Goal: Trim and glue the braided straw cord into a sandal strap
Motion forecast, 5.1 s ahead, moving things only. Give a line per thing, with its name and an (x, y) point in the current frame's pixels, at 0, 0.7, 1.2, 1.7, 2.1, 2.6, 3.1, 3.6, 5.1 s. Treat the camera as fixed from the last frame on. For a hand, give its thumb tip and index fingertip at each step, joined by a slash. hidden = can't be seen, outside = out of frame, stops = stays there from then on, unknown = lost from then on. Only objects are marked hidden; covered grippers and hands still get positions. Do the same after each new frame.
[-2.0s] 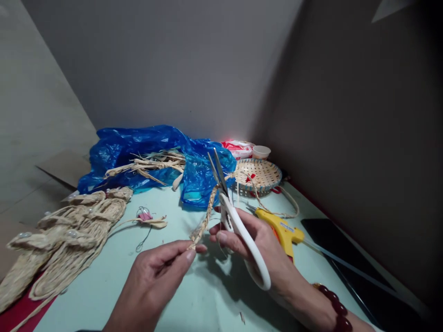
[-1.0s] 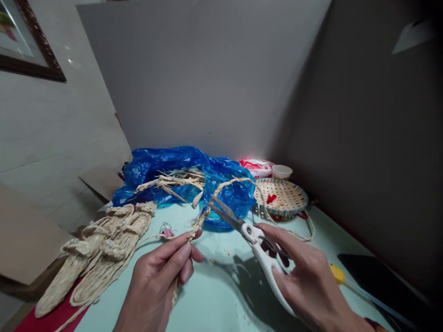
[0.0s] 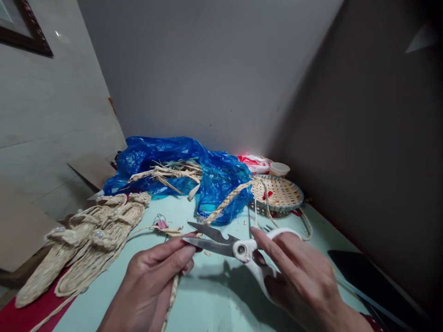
white-handled scissors: (244, 250) (249, 253) (258, 255) (254, 253) (258, 225) (257, 230) (277, 225) (215, 220) (241, 251)
braided straw cord: (210, 219) (218, 224) (222, 227) (220, 226) (214, 230) (211, 234) (193, 219) (198, 253) (203, 217)
left hand: (200, 249)/(194, 240) (203, 258)/(200, 245) (204, 267)/(200, 246) (201, 261)/(195, 242) (201, 249)/(198, 237) (198, 244)/(197, 256) (183, 233)/(181, 240) (204, 262)/(196, 268) (195, 240)/(192, 234)
right hand: (275, 257)/(253, 232) (281, 255)/(264, 228) (289, 253)/(272, 227) (285, 253)/(268, 228) (261, 248)/(251, 230) (245, 264)/(243, 233) (265, 251)/(260, 227) (197, 271)/(209, 223) (274, 269)/(249, 237)

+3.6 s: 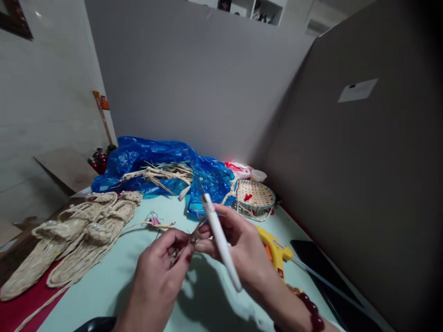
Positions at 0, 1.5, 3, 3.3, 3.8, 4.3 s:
white-handled scissors: (210, 210) (226, 239) (230, 233) (228, 235) (230, 230) (230, 231)
braided straw cord: (196, 235) (198, 211) (198, 211) (197, 213) (195, 222) (212, 242)
left hand: (200, 243)/(193, 249) (193, 228)/(189, 224) (188, 231)/(188, 236) (183, 236)/(184, 232) (192, 230)/(193, 228) (210, 247)/(207, 275)
right hand: (197, 245)/(205, 213) (251, 251)/(233, 227) (255, 238)/(239, 217) (247, 237)/(238, 220) (250, 243)/(234, 229) (215, 265)/(219, 231)

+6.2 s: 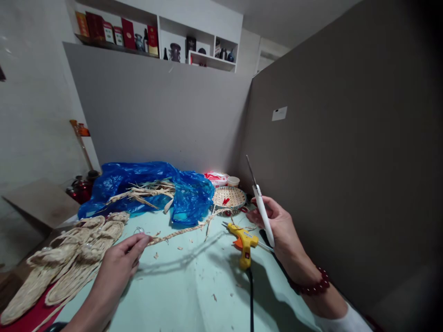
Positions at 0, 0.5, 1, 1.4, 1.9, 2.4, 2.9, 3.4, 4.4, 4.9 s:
white-handled scissors: (258, 196) (253, 191) (217, 219) (213, 233) (215, 227) (201, 244) (219, 222) (248, 210) (184, 248) (354, 263)
braided straw cord: (170, 237) (169, 233) (169, 230) (176, 239) (189, 247) (195, 264) (191, 243) (186, 240) (197, 228) (177, 191)
right hand: (246, 214)/(253, 201) (244, 204)/(249, 195) (211, 237)/(213, 223) (208, 254)/(209, 239) (201, 252)/(208, 231) (195, 267)/(199, 244) (209, 241)/(216, 227) (229, 224)/(235, 214) (200, 269)/(192, 245) (329, 281)/(330, 269)

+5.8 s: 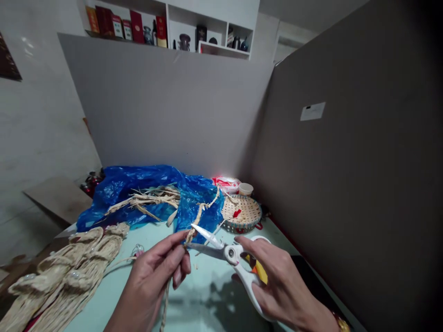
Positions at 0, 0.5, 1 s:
braided straw cord: (194, 228) (203, 227) (203, 230)
left hand: (188, 246)/(190, 234) (198, 250)/(198, 246) (199, 253)/(200, 252)

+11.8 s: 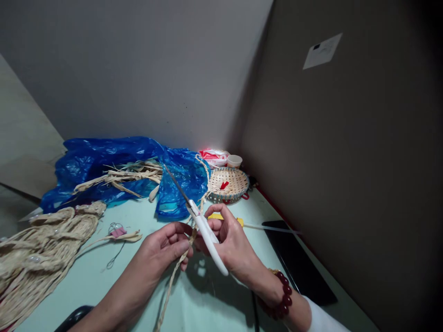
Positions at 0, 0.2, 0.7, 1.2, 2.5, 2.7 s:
white-handled scissors: (199, 220) (210, 204) (200, 222) (195, 230) (204, 219) (204, 220)
braided straw cord: (192, 237) (190, 227) (149, 204) (158, 198) (163, 195) (161, 193)
left hand: (197, 236)/(196, 237) (192, 233)/(191, 235) (154, 215)/(150, 208) (163, 227)/(157, 221) (156, 218)/(159, 203) (160, 217)/(166, 202)
right hand: (190, 247)/(208, 218) (199, 234)/(214, 209) (205, 242)/(203, 219) (214, 245)/(198, 223) (225, 227)/(209, 209) (218, 225)/(210, 210)

